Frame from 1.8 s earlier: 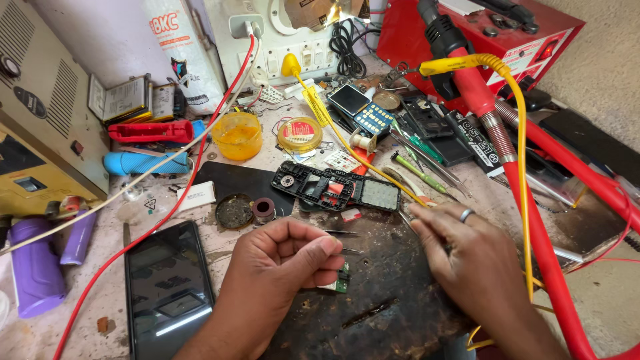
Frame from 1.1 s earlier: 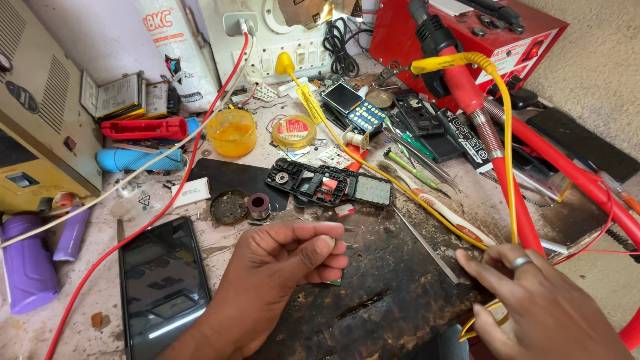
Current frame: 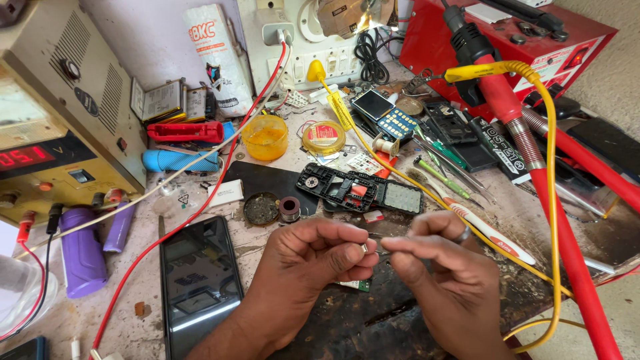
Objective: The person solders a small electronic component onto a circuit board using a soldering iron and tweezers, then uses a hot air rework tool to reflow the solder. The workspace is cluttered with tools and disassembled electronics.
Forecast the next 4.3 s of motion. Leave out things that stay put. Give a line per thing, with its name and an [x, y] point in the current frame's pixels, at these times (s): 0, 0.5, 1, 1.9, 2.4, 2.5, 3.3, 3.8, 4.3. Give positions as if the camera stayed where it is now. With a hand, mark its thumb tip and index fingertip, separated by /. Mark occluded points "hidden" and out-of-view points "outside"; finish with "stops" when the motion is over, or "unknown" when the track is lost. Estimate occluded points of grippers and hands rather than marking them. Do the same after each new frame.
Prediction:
right hand: [397, 260]/[393, 240] [384, 258]/[387, 237] [384, 265]/[389, 246] [386, 262]/[390, 245] [384, 258]/[385, 242] [386, 253]/[386, 241] [383, 260]/[381, 246] stops

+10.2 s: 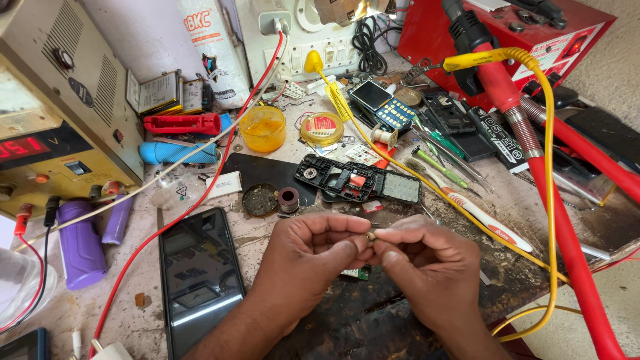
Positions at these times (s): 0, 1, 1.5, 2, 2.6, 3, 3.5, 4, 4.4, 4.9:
tiny metal electronic component: [371, 237] [367, 231] [366, 234] [368, 234] [377, 239] [373, 238] [376, 244] stops
razor blade piece: hidden [376, 242] [376, 246] [388, 245] [392, 251] [395, 255] [390, 260] [394, 267] stops
left hand: [357, 244]/[368, 229] [361, 239]/[366, 219] [362, 241]/[368, 220] [362, 240]/[366, 220] [367, 243]/[375, 240] [363, 242]/[371, 243] [370, 248]/[375, 249] [369, 249]/[375, 255] stops
right hand: [385, 248]/[381, 234] [388, 239]/[380, 224] [385, 243]/[377, 228] [397, 234]/[389, 217] [379, 251]/[381, 225] [404, 251]/[399, 225] [408, 250]/[395, 233] [405, 254]/[392, 238] [405, 253]/[392, 238] [400, 257]/[391, 243]

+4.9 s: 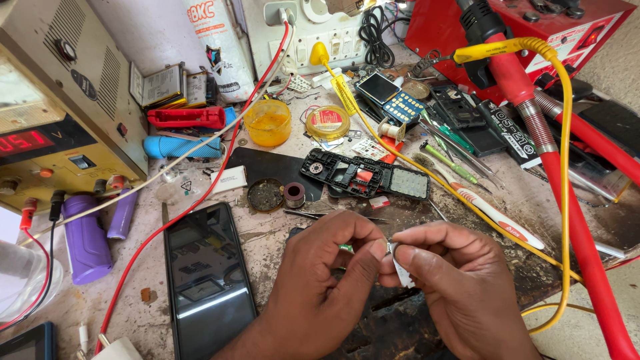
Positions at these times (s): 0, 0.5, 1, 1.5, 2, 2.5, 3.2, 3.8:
left hand: [378, 248]/[381, 250] [381, 247]/[376, 255] [381, 248]/[376, 257] [379, 249]/[377, 255] [378, 247]/[374, 258] [376, 248]/[372, 258] stops

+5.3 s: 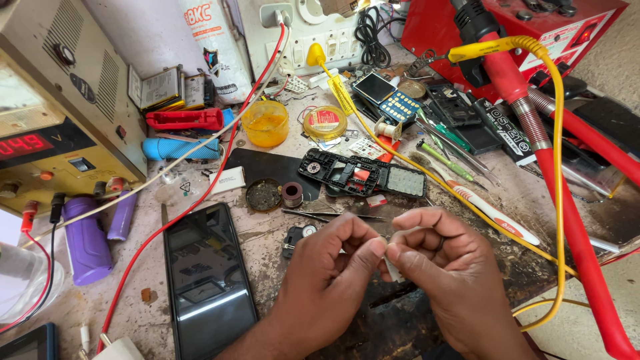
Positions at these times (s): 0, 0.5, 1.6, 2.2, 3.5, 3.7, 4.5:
yellow soldering iron: [471, 52] [471, 52] [471, 52] [479, 39] [551, 186] [546, 182] [541, 184]
black tweezers: [321, 215] [321, 215] [321, 215] [321, 215] [267, 141] [223, 133] [248, 187]
razor blade piece: [392, 267] [423, 230] hidden [436, 224] stops
left hand: [379, 245]/[380, 254] [367, 229]/[363, 237] [306, 194]/[298, 165] [290, 190]/[288, 154] [251, 147]/[256, 146] [221, 136]/[208, 127] [263, 215]/[256, 201]
right hand: [398, 250]/[399, 226] [429, 235]/[433, 221] [395, 258]/[393, 238] [451, 53]/[478, 40] [578, 185]/[544, 198] [571, 189]/[543, 199] [569, 188]/[541, 204]

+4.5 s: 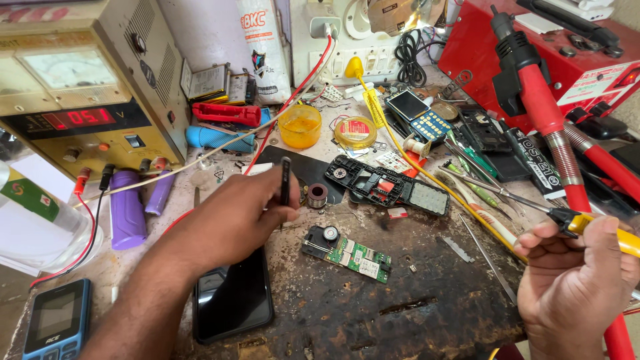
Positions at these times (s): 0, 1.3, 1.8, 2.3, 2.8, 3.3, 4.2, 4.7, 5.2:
yellow soldering iron: [578, 223] [570, 221] [569, 221] [570, 223] [569, 220] [573, 222] [551, 225] [539, 224] [530, 226]
black tweezers: [285, 185] [282, 157] [283, 157] [280, 156] [283, 157] [289, 158] [380, 237] stops
left hand: [294, 214]/[289, 200] [300, 172]/[286, 163] [300, 171]/[287, 161] [299, 170]/[285, 162] [300, 172]/[286, 163] [318, 174]/[312, 169] [404, 253]/[395, 249] stops
right hand: [608, 231]/[575, 243] [603, 236]/[570, 238] [601, 236]/[573, 248] [599, 236]/[573, 250] [601, 232]/[570, 247] [610, 228]/[576, 245] [564, 209]/[556, 218] [564, 202]/[562, 217] [554, 205]/[549, 216]

